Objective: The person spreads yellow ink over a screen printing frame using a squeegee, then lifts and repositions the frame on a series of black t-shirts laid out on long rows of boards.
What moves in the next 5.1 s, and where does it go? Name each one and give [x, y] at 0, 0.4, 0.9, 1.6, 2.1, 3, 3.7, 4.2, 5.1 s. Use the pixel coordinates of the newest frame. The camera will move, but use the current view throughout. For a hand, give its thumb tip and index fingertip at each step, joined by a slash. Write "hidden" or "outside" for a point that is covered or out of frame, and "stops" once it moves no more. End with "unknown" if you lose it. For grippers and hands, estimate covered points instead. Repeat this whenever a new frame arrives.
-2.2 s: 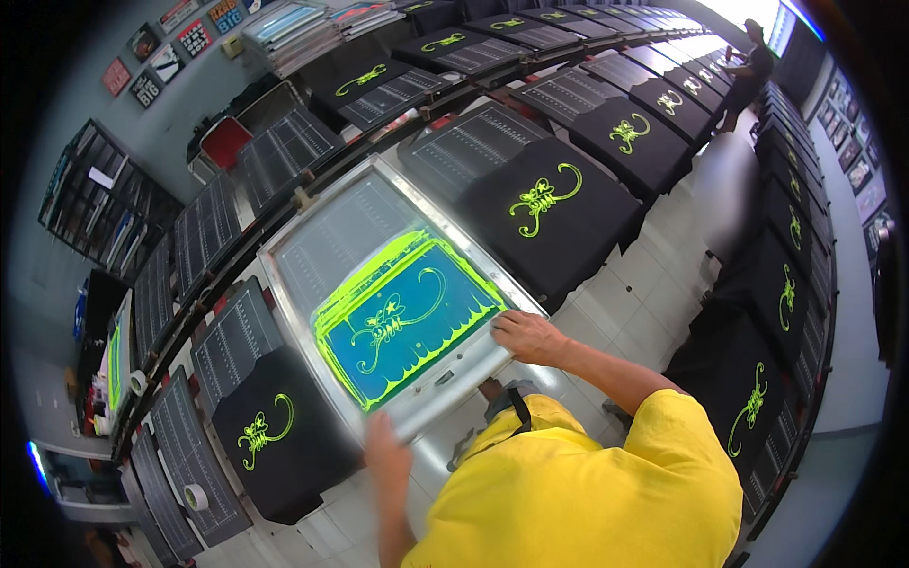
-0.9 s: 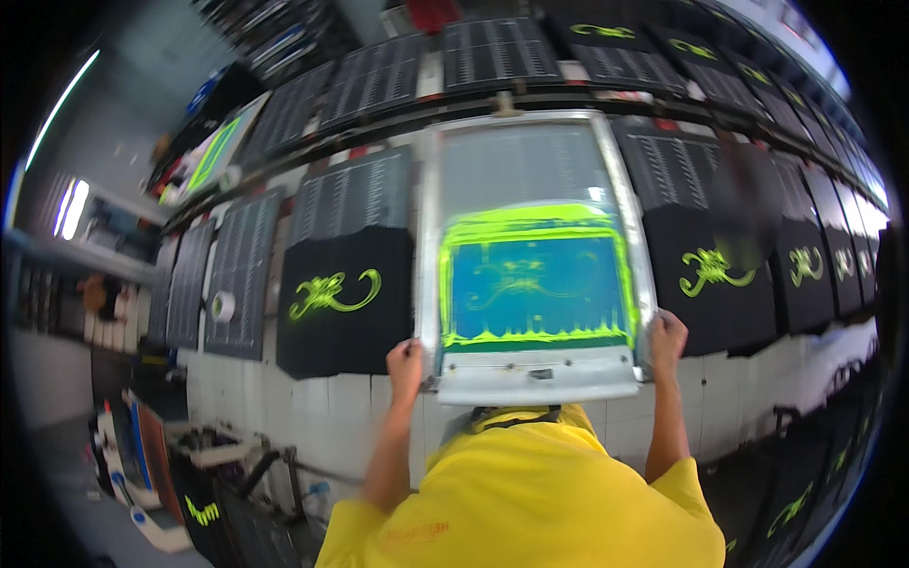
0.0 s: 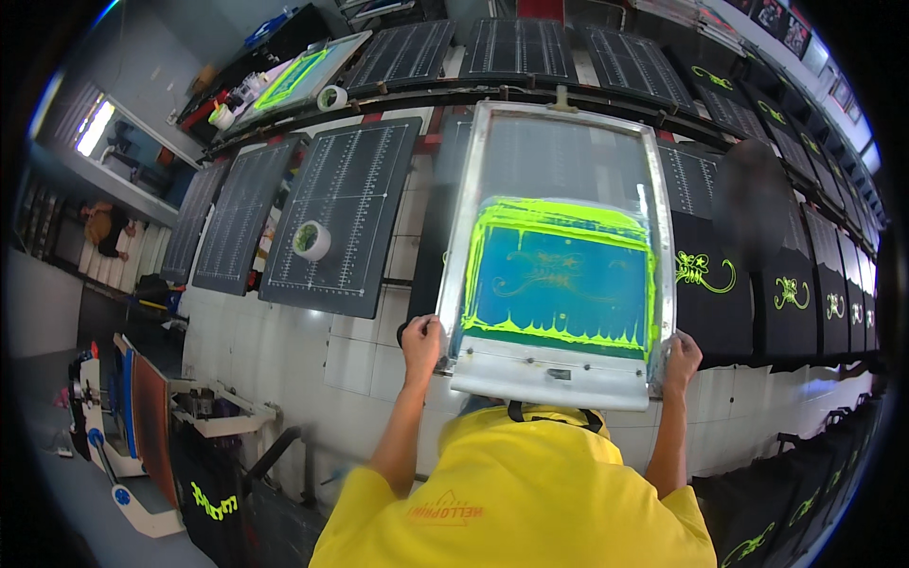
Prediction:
aluminium screen printing frame with blue ornamental stencil: [560, 241] [525, 223] stops
metal-handled squeegee: [551, 376] [519, 351] [513, 338] [511, 340] [502, 333] [520, 278] [529, 208] [525, 272] [526, 306]
left hand: [438, 318]/[439, 316] [405, 299]/[406, 304] [403, 288]/[404, 290] [406, 292]/[403, 296] [415, 328]/[422, 334] [505, 353]/[511, 372] [506, 356]/[508, 375] [505, 352]/[511, 373] [444, 305]/[453, 291]
right hand: [676, 337]/[675, 330] [641, 311]/[641, 305] [636, 299]/[636, 295] [631, 302]/[631, 297] [564, 346]/[567, 317] [555, 289]/[548, 277] [559, 223]/[554, 206] [559, 289]/[556, 272] [604, 319]/[601, 311]

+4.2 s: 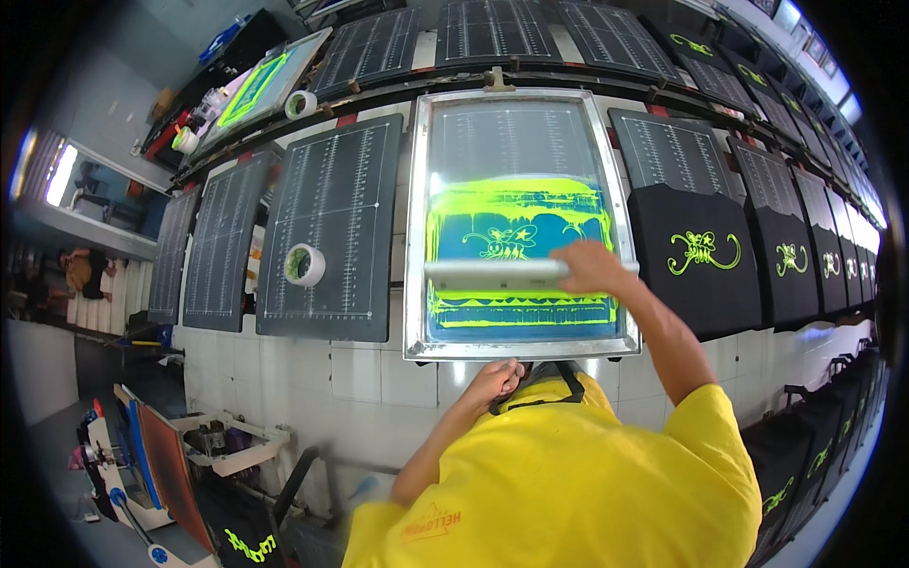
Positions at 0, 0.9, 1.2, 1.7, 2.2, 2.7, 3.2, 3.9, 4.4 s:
aluminium screen printing frame with blue ornamental stencil: [516, 216] [516, 216] [516, 216] [516, 216] [516, 216] [516, 216] [516, 216] [537, 217] [545, 220]
metal-handled squeegee: [525, 271] [531, 309] [530, 328] [526, 279] [519, 192] [531, 254] [534, 331] [558, 338] [569, 343]
left hand: [514, 357]/[523, 377] [445, 318]/[453, 302] [441, 333]/[452, 314] [442, 285]/[452, 272] [437, 207]/[443, 200] [437, 261]/[441, 251] [455, 348]/[463, 328] [435, 321]/[433, 319] [440, 323]/[444, 333]
right hand: [565, 287]/[558, 268] [613, 313]/[610, 304] [613, 332]/[611, 323] [606, 288]/[603, 280] [604, 200]/[597, 191] [623, 263]/[619, 255] [600, 353]/[608, 321] [663, 293]/[666, 280] [675, 293]/[675, 281]

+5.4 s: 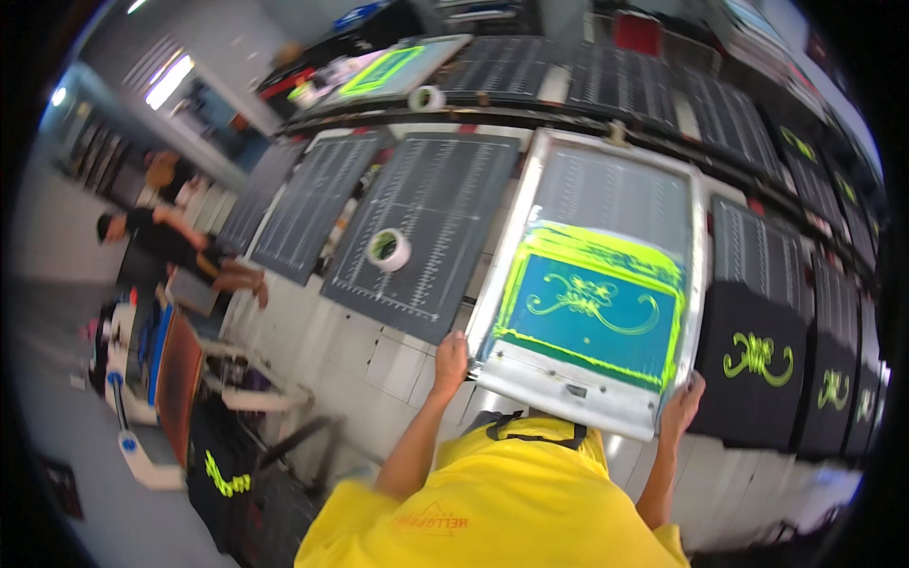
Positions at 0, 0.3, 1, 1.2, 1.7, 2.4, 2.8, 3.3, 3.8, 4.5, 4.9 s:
aluminium screen printing frame with blue ornamental stencil: [596, 275] [605, 275] [623, 276] [629, 280] [637, 281] [654, 287] [593, 265] [467, 270] [341, 239] [291, 198] [278, 192]
metal-handled squeegee: [568, 392] [572, 400] [572, 408] [577, 412] [595, 421] [635, 428] [577, 436] [464, 427] [323, 350] [268, 284] [254, 260]
left hand: [459, 334]/[463, 346] [459, 336]/[461, 349] [462, 341]/[455, 342] [462, 340]/[458, 344] [471, 357]/[470, 359] [508, 350]/[513, 371] [403, 343]/[418, 361] [295, 337]/[312, 360] [253, 287]/[268, 302] [254, 244]/[268, 254] [230, 241]/[250, 242]
right hand: [686, 386]/[694, 371] [689, 392]/[696, 377] [697, 397]/[703, 386] [701, 400]/[708, 389] [714, 405]/[720, 392] [740, 404]/[734, 403] [727, 401]/[724, 392] [648, 403]/[663, 403] [453, 340]/[483, 346] [298, 274]/[303, 282] [283, 236]/[291, 236]

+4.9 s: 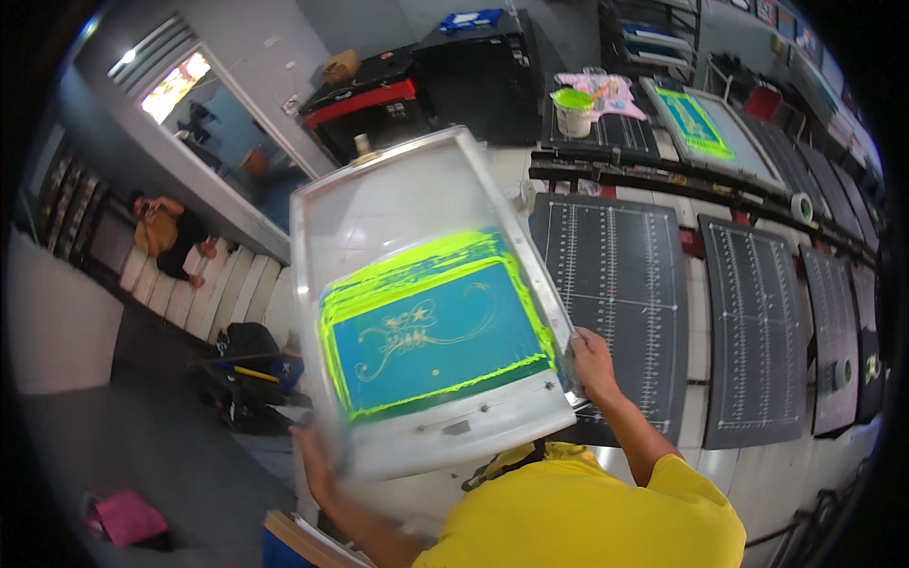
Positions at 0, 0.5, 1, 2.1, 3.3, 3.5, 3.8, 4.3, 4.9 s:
aluminium screen printing frame with blue ornamental stencil: [419, 295] [354, 307] [325, 261] [387, 163] [485, 105] [514, 109] [554, 114] [600, 123] [636, 149]
metal-handled squeegee: [457, 432] [382, 428] [335, 358] [349, 230] [419, 134] [447, 131] [489, 129] [540, 128] [579, 141]
left hand: [297, 429]/[330, 418] [254, 421]/[283, 421] [239, 353]/[263, 357] [289, 194]/[302, 205] [419, 93]/[424, 106] [454, 89]/[458, 103] [499, 90]/[503, 104] [561, 97]/[561, 109] [606, 126]/[601, 135]
right hand: [580, 340]/[573, 339] [464, 346]/[462, 341] [412, 295]/[413, 292] [437, 219]/[441, 223] [470, 166]/[479, 175] [497, 171]/[506, 181] [530, 169]/[536, 177] [559, 163]/[566, 176] [588, 165]/[590, 174]

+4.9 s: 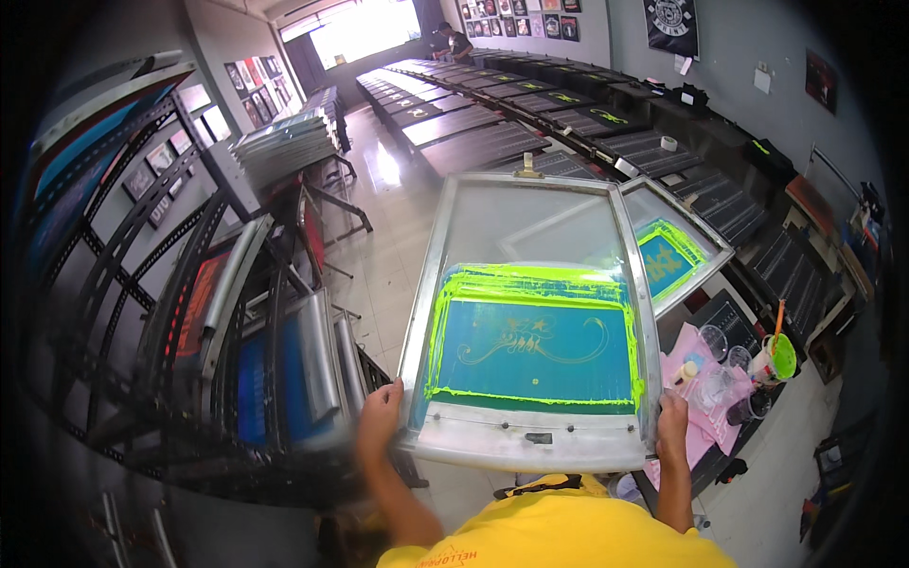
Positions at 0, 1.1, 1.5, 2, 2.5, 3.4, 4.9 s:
aluminium screen printing frame with blue ornamental stencil: [533, 310] [496, 188] [497, 180] [508, 163] [517, 154] [517, 148] [532, 159]
metal-handled squeegee: [531, 439] [455, 265] [447, 235] [455, 204] [463, 191] [469, 187] [491, 208]
left hand: [397, 378]/[397, 390] [391, 216]/[391, 231] [412, 186]/[410, 197] [431, 163]/[430, 174] [449, 151]/[444, 163] [459, 146]/[460, 156] [439, 138]/[431, 131]
right hand: [661, 396]/[651, 392] [562, 269]/[567, 271] [537, 258]/[542, 262] [526, 226]/[530, 228] [524, 216]/[529, 219] [524, 210]/[534, 212] [529, 197]/[540, 205]

